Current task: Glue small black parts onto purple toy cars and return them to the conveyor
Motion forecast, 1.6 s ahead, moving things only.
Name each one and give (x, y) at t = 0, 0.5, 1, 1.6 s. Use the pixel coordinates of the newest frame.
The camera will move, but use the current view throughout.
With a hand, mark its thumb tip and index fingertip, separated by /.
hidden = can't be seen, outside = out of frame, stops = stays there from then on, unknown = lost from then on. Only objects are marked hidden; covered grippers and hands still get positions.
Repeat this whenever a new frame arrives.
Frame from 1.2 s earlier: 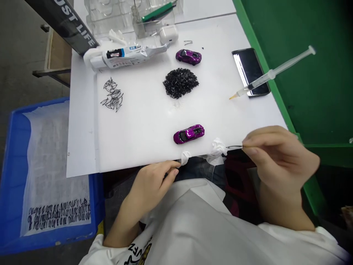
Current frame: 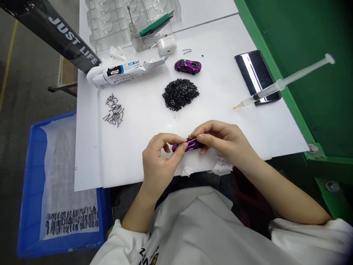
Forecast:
left hand: (184, 144)/(183, 141) (178, 150)/(180, 146) (179, 150)/(185, 145) (182, 154)/(184, 137)
right hand: (195, 136)/(193, 136) (202, 129)/(194, 136) (198, 137)/(192, 138) (200, 142)/(192, 142)

